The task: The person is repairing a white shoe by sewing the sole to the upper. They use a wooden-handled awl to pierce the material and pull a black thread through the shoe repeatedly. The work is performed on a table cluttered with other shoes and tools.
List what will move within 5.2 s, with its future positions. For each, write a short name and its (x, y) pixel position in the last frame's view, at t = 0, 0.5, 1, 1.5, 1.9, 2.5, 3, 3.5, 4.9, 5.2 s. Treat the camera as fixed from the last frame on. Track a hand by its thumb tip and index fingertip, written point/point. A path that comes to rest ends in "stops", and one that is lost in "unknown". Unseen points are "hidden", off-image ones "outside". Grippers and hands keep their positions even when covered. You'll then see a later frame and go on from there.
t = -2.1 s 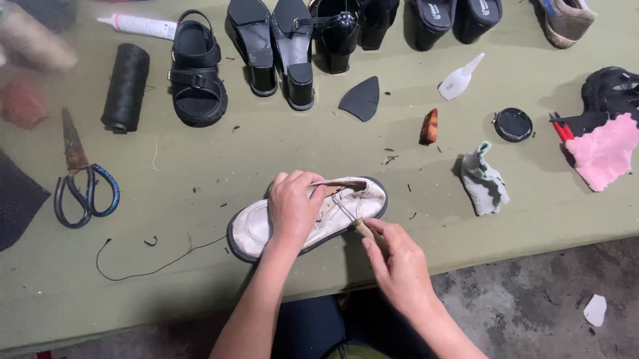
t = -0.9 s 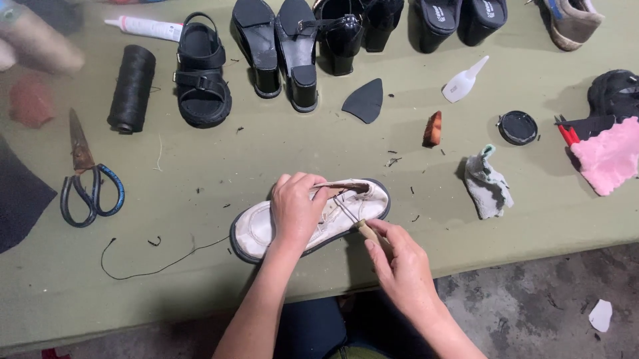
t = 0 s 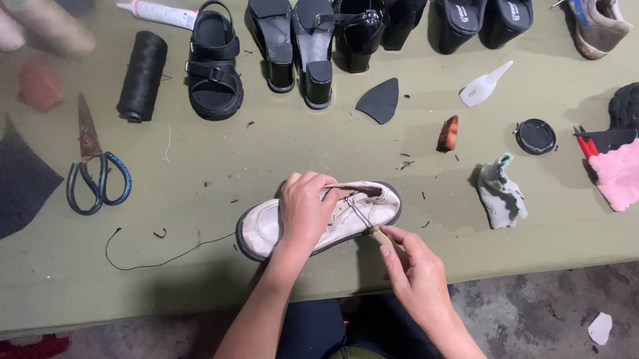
wooden-handled awl: (380, 237) (381, 238) (374, 236) (367, 239) (364, 239) (365, 240) (365, 240) (368, 239) (366, 248) (368, 248)
right hand: (386, 250)/(383, 231) (386, 251)/(383, 232) (380, 249)/(378, 230) (374, 252)/(372, 229) (369, 258)/(368, 231) (368, 262)/(358, 237) (362, 261)/(355, 233) (363, 258)/(355, 236) (363, 262)/(358, 241) (365, 260)/(359, 241)

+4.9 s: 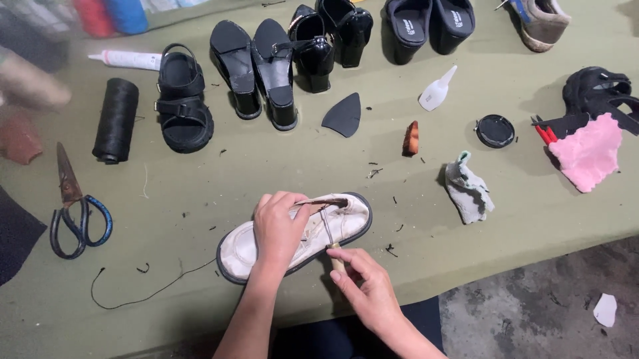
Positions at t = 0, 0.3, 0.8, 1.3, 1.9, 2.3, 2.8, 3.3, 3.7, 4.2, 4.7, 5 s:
wooden-handled awl: (336, 258) (338, 258) (332, 260) (335, 261) (341, 262) (342, 263) (337, 262) (335, 262) (337, 265) (339, 269) (342, 273) (337, 273)
right hand: (335, 272)/(328, 253) (336, 270)/(330, 252) (329, 274)/(323, 255) (332, 274)/(325, 255) (337, 274)/(332, 255) (339, 278)/(334, 258) (335, 276)/(328, 257) (332, 274)/(327, 255) (334, 278)/(329, 257) (336, 282)/(330, 262) (338, 286)/(335, 265) (334, 287)/(330, 267)

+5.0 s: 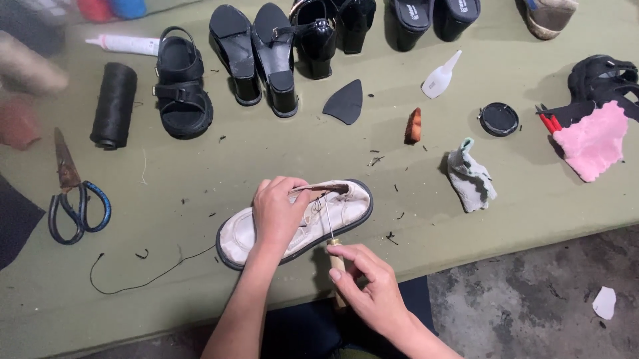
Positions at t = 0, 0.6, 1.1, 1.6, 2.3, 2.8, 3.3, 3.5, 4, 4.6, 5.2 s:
length of black thread: (182, 260) (182, 260) (182, 260) (182, 260) (182, 260) (182, 260) (182, 260) (182, 260) (175, 262) (146, 282) (116, 294)
left hand: (304, 191)/(306, 188) (300, 192)/(306, 185) (301, 189)/(306, 180) (306, 190)/(309, 182) (303, 190)/(308, 182) (303, 186)/(310, 180) (305, 187)/(310, 179) (302, 186)/(309, 184) (287, 187)/(304, 186) (283, 170)/(303, 166) (275, 172)/(286, 168)
right hand: (334, 271)/(329, 251) (331, 266)/(325, 247) (334, 264)/(329, 244) (335, 264)/(330, 245) (338, 270)/(332, 249) (341, 265)/(335, 245) (339, 262)/(335, 242) (340, 264)/(336, 244) (339, 269)/(333, 248) (339, 271)/(332, 250) (347, 277)/(342, 255)

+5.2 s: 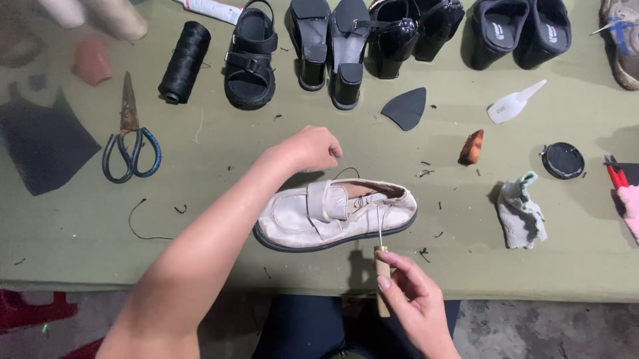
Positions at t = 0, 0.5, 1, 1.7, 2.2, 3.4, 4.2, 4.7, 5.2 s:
white loafer with black sole: (334, 214) (339, 215) (343, 227) (341, 239) (347, 245) (348, 238) (343, 220) stops
wooden-handled awl: (382, 265) (393, 263) (449, 266) (423, 270) (422, 275) (413, 256) (398, 213) (403, 244) (395, 263)
length of black thread: (170, 238) (232, 226) (232, 226) (232, 226) (235, 225) (227, 228) (218, 224) stops
left hand: (329, 160)/(339, 159) (336, 170)/(339, 184) (339, 206)/(346, 228) (366, 252)/(360, 268) (349, 208)/(369, 218) (355, 209)/(367, 203) (349, 203)/(353, 192) (355, 200)/(356, 190) (355, 195)/(355, 189)
right hand: (382, 280)/(380, 257) (395, 275)/(390, 250) (418, 266)/(433, 251) (401, 267)/(402, 263) (400, 273)/(400, 268) (393, 255)/(393, 249) (378, 215)/(380, 207) (386, 247)/(388, 228) (389, 270)/(389, 250)

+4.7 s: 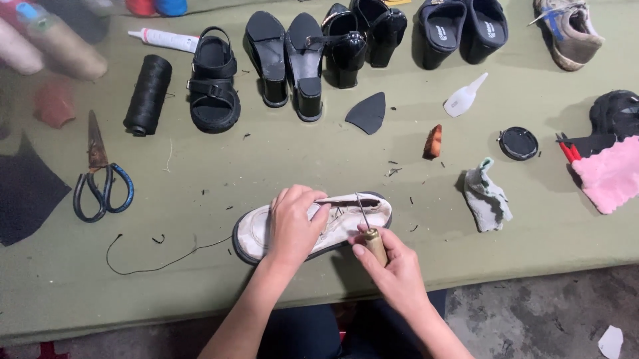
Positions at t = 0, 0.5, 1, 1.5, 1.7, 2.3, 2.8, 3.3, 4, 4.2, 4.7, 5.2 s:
wooden-handled awl: (373, 242) (371, 262) (365, 250) (367, 241) (371, 235) (372, 244) stops
left hand: (325, 206)/(325, 197) (324, 202)/(324, 196) (323, 202)/(325, 196) (323, 203)/(325, 195) (323, 203)/(324, 196) (323, 202)/(325, 195) (332, 198)/(332, 197) stops
right hand: (357, 248)/(359, 229) (365, 270)/(364, 251) (368, 265)/(367, 239) (374, 256)/(370, 231) (377, 251)/(370, 228) (376, 254)/(369, 233) stops

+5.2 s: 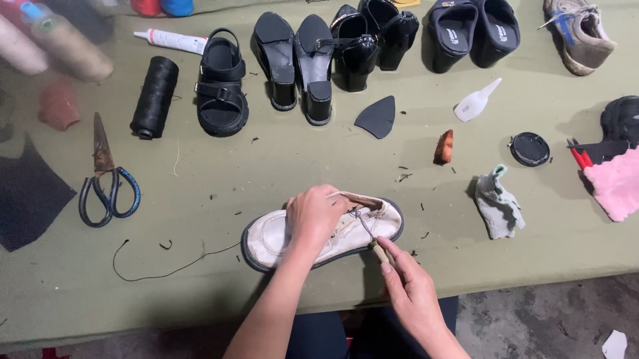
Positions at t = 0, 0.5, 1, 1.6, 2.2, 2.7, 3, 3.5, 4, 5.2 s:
wooden-handled awl: (380, 253) (380, 252) (381, 249) (390, 250) (391, 242) (387, 241) (388, 240) (389, 242) (384, 243) (380, 253)
right hand: (386, 265)/(379, 239) (386, 265)/(379, 239) (387, 258)/(380, 232) (395, 260)/(388, 236) (394, 253)/(392, 232) (392, 253)/(389, 231) (392, 252)/(390, 231) (392, 253)/(389, 231) (388, 253)/(386, 233) (384, 264)/(381, 242)

